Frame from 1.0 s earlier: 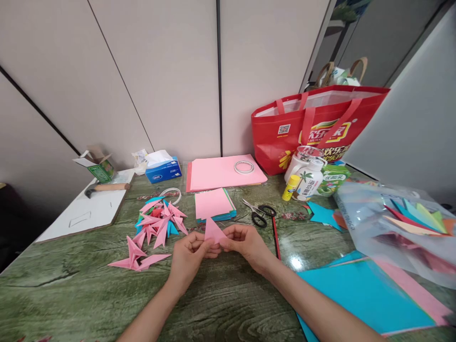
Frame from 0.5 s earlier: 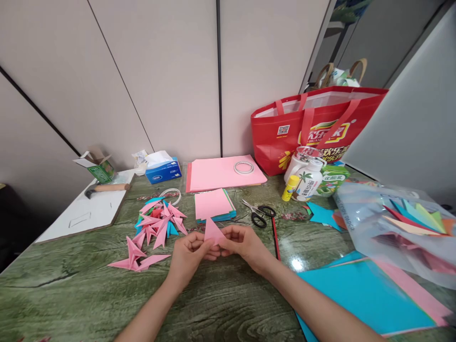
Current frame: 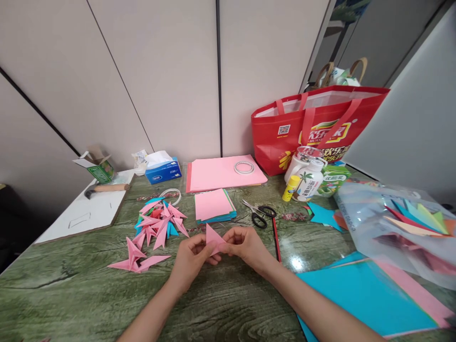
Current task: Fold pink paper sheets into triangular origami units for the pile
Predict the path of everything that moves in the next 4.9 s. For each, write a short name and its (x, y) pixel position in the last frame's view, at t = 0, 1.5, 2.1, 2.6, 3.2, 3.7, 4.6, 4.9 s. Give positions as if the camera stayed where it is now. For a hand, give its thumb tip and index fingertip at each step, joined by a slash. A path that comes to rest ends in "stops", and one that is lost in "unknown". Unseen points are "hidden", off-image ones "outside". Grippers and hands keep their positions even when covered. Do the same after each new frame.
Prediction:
pink folded triangular origami unit: (214, 240) (207, 245) (211, 250) (216, 249) (219, 251) (219, 254) (212, 242) (215, 241)
left hand: (218, 243)/(219, 246) (211, 242)/(210, 240) (213, 246)/(214, 246) (219, 246)/(214, 237) (221, 248)/(213, 241) (225, 251)/(216, 234) (217, 242)/(211, 241) (221, 245)/(215, 245)
right hand: (219, 248)/(221, 245) (222, 243)/(217, 240) (219, 242)/(223, 256) (217, 240)/(219, 256) (218, 242)/(224, 256) (216, 243)/(223, 254) (214, 248)/(214, 242) (216, 242)/(217, 241)

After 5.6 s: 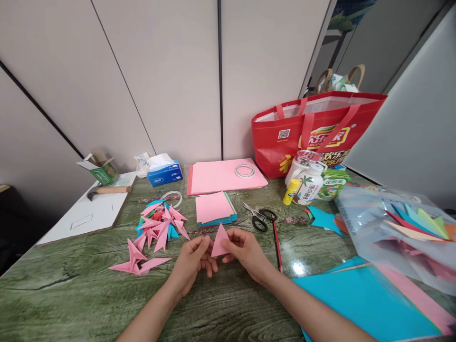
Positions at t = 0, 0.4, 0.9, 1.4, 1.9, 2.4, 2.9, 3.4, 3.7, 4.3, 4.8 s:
pink folded triangular origami unit: (221, 242) (219, 243) (220, 242) (222, 244) (218, 244) (218, 251) (217, 252) (218, 248) (221, 241) (217, 243) (221, 242)
left hand: (214, 239)/(216, 251) (217, 241)/(217, 257) (217, 243)/(215, 256) (221, 246)/(215, 256) (217, 243)/(218, 251) (219, 246)/(215, 254) stops
right hand: (220, 241)/(221, 244) (218, 244)/(220, 246) (219, 242)/(220, 244) (218, 240)/(221, 244) (220, 241)/(220, 243) (216, 246)/(220, 249) (216, 246)/(218, 248) (218, 244)/(220, 246) (221, 239)/(221, 241) (219, 245)/(215, 243) (216, 250)/(219, 242)

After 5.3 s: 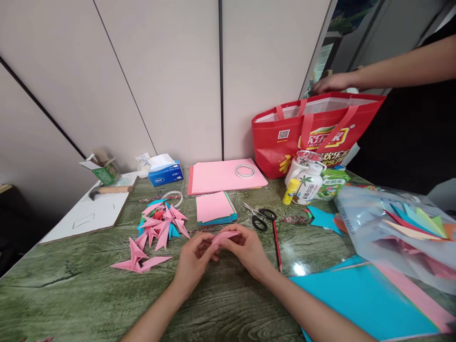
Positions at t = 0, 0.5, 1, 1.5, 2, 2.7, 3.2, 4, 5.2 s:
left hand: (220, 245)/(219, 241) (218, 247)/(216, 241) (215, 243)/(218, 244) (219, 246)/(219, 240) (216, 246)/(218, 245) (217, 247)/(221, 238) (219, 248)/(226, 244) (216, 243)/(221, 241) (220, 250)/(227, 249)
right hand: (219, 241)/(220, 236) (219, 243)/(218, 239) (220, 244)/(219, 239) (221, 241)/(219, 240) (220, 245)/(219, 246) (219, 245)/(217, 240) (219, 245)/(222, 242) (222, 243)/(223, 238) (218, 248)/(220, 246)

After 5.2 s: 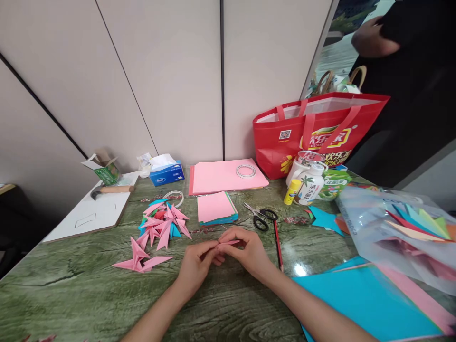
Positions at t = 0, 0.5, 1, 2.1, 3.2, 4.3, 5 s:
pink folded triangular origami unit: (227, 243) (226, 240) (223, 238) (178, 242) (178, 242) hidden hidden
pink square paper sheet: (214, 206) (214, 206) (214, 206) (214, 208) (215, 208) (213, 209) (210, 228)
left hand: (222, 250)/(228, 249) (221, 247)/(223, 255) (221, 245)/(220, 254) (204, 238)/(208, 227) (204, 239)/(206, 223) (207, 234)/(198, 214) (212, 244)/(200, 226)
right hand: (219, 248)/(221, 246) (220, 244)/(222, 242) (222, 241)/(224, 228) (230, 238)/(222, 223) (233, 236)/(221, 223) (233, 232)/(223, 222) (228, 241)/(222, 234)

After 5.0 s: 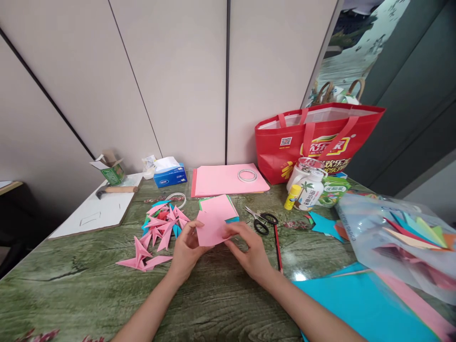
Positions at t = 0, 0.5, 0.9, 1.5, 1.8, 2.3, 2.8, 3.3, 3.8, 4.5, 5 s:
pink square paper sheet: (212, 228) (217, 236) (217, 233) (218, 234) (216, 232) (219, 232) (216, 239) (219, 240) stops
left hand: (214, 244)/(203, 227) (220, 252)/(211, 229) (211, 240)/(206, 227) (212, 239)/(207, 226) (210, 238)/(204, 226) (199, 227)/(204, 221) (208, 236)/(211, 222) (213, 241)/(211, 225) (214, 239)/(213, 238) (211, 237)/(214, 231) (211, 237)/(213, 231)
right hand: (230, 241)/(224, 235) (226, 245)/(219, 239) (227, 240)/(229, 244) (227, 237)/(230, 239) (227, 236)/(230, 239) (223, 249)/(223, 230) (222, 246)/(226, 242) (225, 240)/(226, 229) (225, 240)/(225, 235) stops

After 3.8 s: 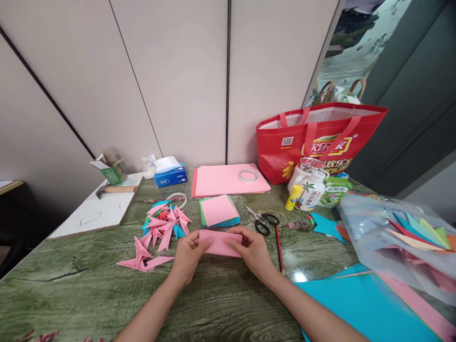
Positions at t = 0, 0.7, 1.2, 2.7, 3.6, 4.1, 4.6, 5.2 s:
pink square paper sheet: (220, 243) (221, 243) (221, 242) (223, 249) (222, 246) (225, 244) (225, 245) (226, 255)
left hand: (215, 240)/(214, 239) (212, 238)/(215, 232) (212, 238)/(214, 232) (215, 241)/(219, 238) (224, 249)/(222, 245) (218, 243)/(217, 243) (219, 244)/(215, 231) (220, 250)/(223, 245)
right hand: (226, 240)/(226, 236) (228, 239)/(227, 236) (228, 238)/(227, 237) (226, 239)/(224, 242) (228, 236)/(227, 242) (231, 234)/(230, 240) (230, 236)/(229, 242) (227, 242)/(227, 248)

